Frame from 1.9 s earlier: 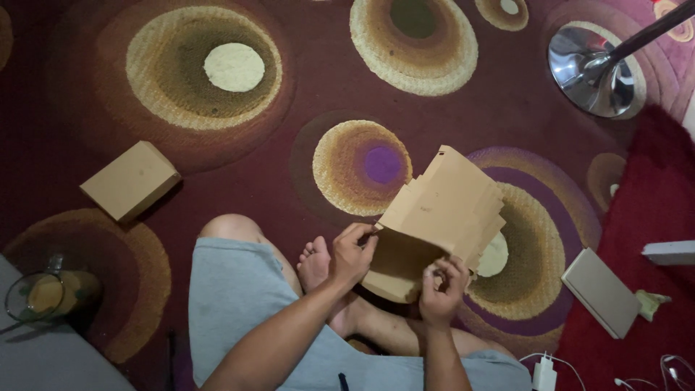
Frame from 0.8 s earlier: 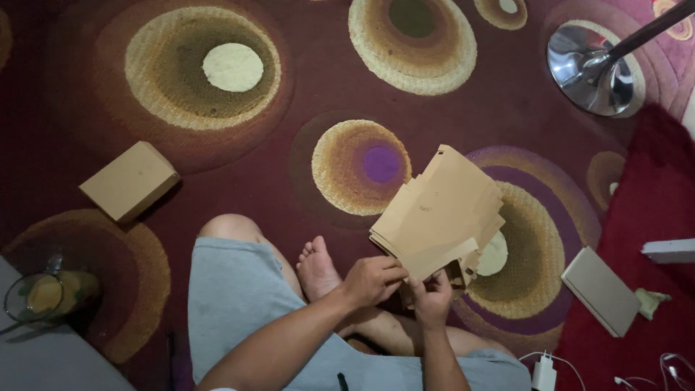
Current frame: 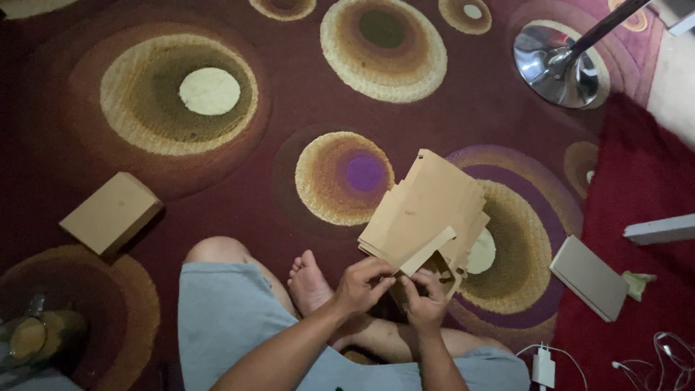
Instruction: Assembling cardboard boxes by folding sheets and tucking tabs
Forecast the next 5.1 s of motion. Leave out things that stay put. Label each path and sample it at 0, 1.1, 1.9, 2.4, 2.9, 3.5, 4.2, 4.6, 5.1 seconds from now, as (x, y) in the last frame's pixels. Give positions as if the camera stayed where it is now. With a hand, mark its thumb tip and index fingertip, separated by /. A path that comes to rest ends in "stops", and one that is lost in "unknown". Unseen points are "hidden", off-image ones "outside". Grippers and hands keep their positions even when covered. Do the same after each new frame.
brown cardboard box with hinged lid: (425, 266) (424, 284) (424, 285) (422, 284) (425, 282) (423, 282) (419, 276) (411, 270) (395, 258)
left hand: (393, 278)/(396, 273) (393, 275)/(396, 273) (394, 277)/(397, 274) (396, 280)/(397, 279) (395, 279)/(399, 277) (397, 281)/(396, 276) (398, 288)/(403, 276) (387, 269)/(391, 258) (357, 240)/(337, 210)
right hand: (405, 278)/(409, 279) (402, 284)/(405, 276) (403, 285)/(408, 278) (404, 287)/(408, 284) (407, 284)/(409, 281) (406, 283)/(407, 278) (399, 279)/(400, 269) (402, 275)/(402, 272) (436, 269)/(447, 261)

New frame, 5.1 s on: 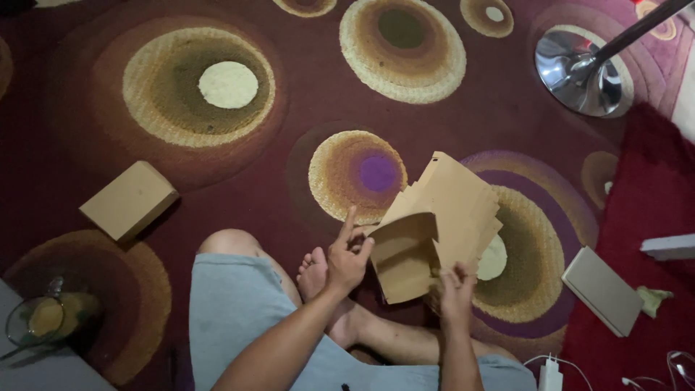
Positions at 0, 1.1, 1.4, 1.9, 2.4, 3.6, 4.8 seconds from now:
brown cardboard box with hinged lid: (406, 258) (415, 257) (404, 271) (426, 253) (374, 244) stops
left hand: (369, 239)/(350, 208) (381, 248)/(381, 230) (378, 247)/(383, 235) (399, 275)/(401, 261) (409, 284)/(407, 273) (401, 275)/(400, 273) (401, 277)/(400, 274)
right hand: (445, 271)/(457, 264) (455, 271)/(467, 261) (448, 272)/(464, 257) (462, 274)/(472, 271) (408, 283)/(419, 268) (405, 282)/(414, 271) (407, 282)/(413, 270)

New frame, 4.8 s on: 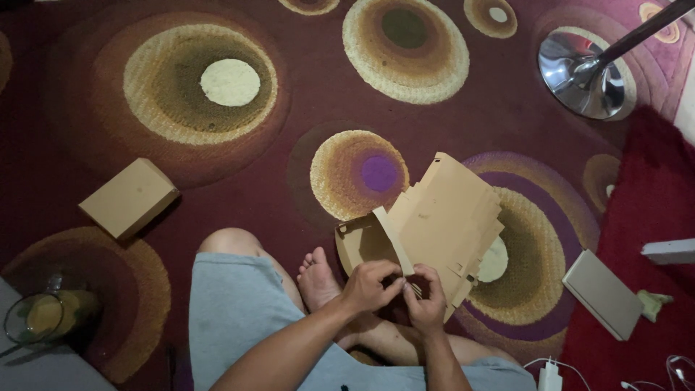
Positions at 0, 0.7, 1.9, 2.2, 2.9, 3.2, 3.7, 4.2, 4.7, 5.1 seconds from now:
brown cardboard box with hinged lid: (374, 245) (374, 245) (411, 269) (417, 275) (394, 278) (401, 274) (381, 301) (452, 337) (484, 319) (458, 284)
left hand: (402, 278)/(402, 276) (403, 277)/(402, 275) (379, 240)/(365, 216) (387, 253)/(389, 234) (357, 239)/(364, 215) (366, 242)/(376, 223) (332, 263)/(344, 230) (429, 336)/(465, 309) (442, 325)/(463, 294) (433, 288)/(450, 268)
right hand: (408, 283)/(414, 271) (407, 282)/(414, 271) (443, 277)/(453, 267) (457, 275)/(464, 268) (460, 284)/(470, 274) (466, 286)/(490, 268) (421, 335)/(420, 293) (483, 323)/(464, 307) (502, 342)/(488, 294) (463, 294)/(456, 267)

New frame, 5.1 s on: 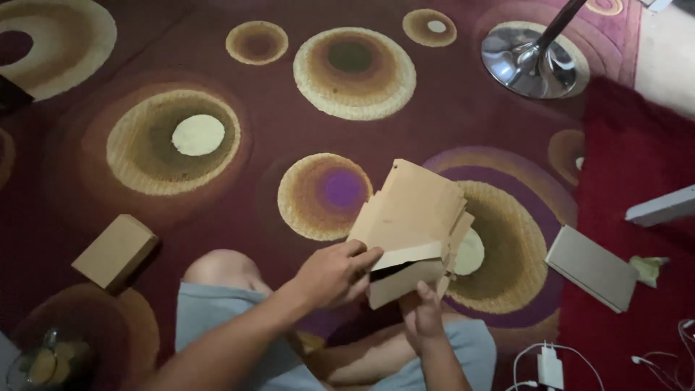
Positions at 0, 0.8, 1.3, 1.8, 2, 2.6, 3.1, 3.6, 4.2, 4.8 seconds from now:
brown cardboard box with hinged lid: (404, 272) (374, 246) (377, 247) (379, 255) (380, 254) (381, 252) (381, 249) (386, 259) (393, 267) (377, 257)
left hand: (367, 275)/(380, 254) (313, 232)/(320, 212) (319, 236)/(322, 215) (325, 246)/(332, 225) (323, 244)/(330, 224) (316, 242)/(326, 223) (329, 258)/(329, 211) (338, 276)/(358, 251) (343, 287)/(366, 277) (343, 294)/(362, 257)
right hand: (418, 282)/(415, 258) (430, 268)/(419, 248) (424, 278)/(416, 251) (424, 275)/(410, 255) (430, 273)/(415, 251) (438, 273)/(421, 245) (435, 270)/(417, 247) (420, 269)/(405, 246) (420, 269)/(406, 249) (376, 283)/(411, 239)

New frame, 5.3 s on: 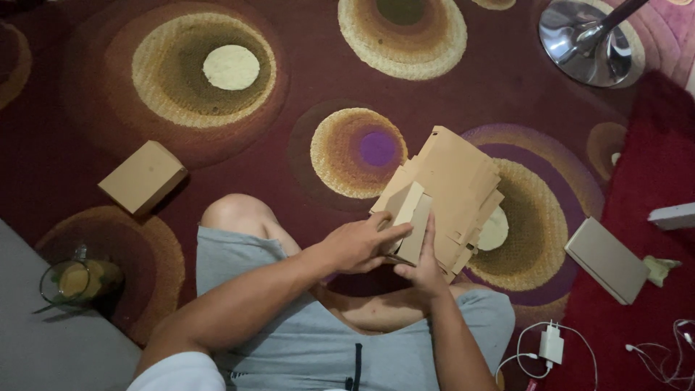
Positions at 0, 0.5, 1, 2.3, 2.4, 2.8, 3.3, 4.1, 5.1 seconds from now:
brown cardboard box with hinged lid: (407, 223) (403, 220) (402, 219) (398, 215) (397, 214) (394, 218) (399, 214) (401, 210) (393, 210)
left hand: (383, 261)/(414, 225) (383, 260)/(408, 225) (383, 263)/(408, 228) (385, 260)/(407, 227) (386, 261)/(408, 230) (388, 260)/(406, 236) (395, 253)/(405, 230) (390, 244)/(399, 225) (386, 242)/(396, 221)
right hand: (388, 271)/(432, 214) (388, 252)/(430, 206) (389, 248)/(425, 204) (391, 249)/(423, 207) (393, 250)/(421, 210) (404, 242)/(418, 212) (404, 240)/(421, 212) (395, 244)/(408, 219) (386, 247)/(391, 228)

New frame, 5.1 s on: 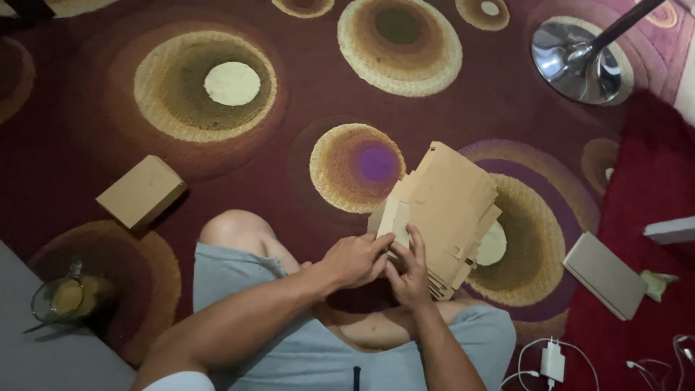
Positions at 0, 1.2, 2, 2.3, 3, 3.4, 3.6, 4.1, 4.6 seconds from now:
brown cardboard box with hinged lid: (391, 226) (387, 229) (402, 234) (402, 230) (409, 244) (410, 247) (409, 243) (400, 235) (392, 232)
left hand: (384, 259)/(394, 237) (393, 268)/(407, 254) (398, 282)/(386, 225) (382, 279)/(390, 229) (397, 297)/(413, 246) (394, 302)/(416, 249) (396, 305)/(414, 245) (383, 279)/(404, 229) (381, 268)/(398, 215)
right hand: (384, 263)/(389, 244) (411, 262)/(429, 232) (406, 252)/(436, 228) (402, 252)/(440, 228) (445, 243)/(442, 225) (445, 242)/(444, 236) (441, 244)/(443, 240) (438, 246)/(431, 236) (421, 248)/(421, 239)

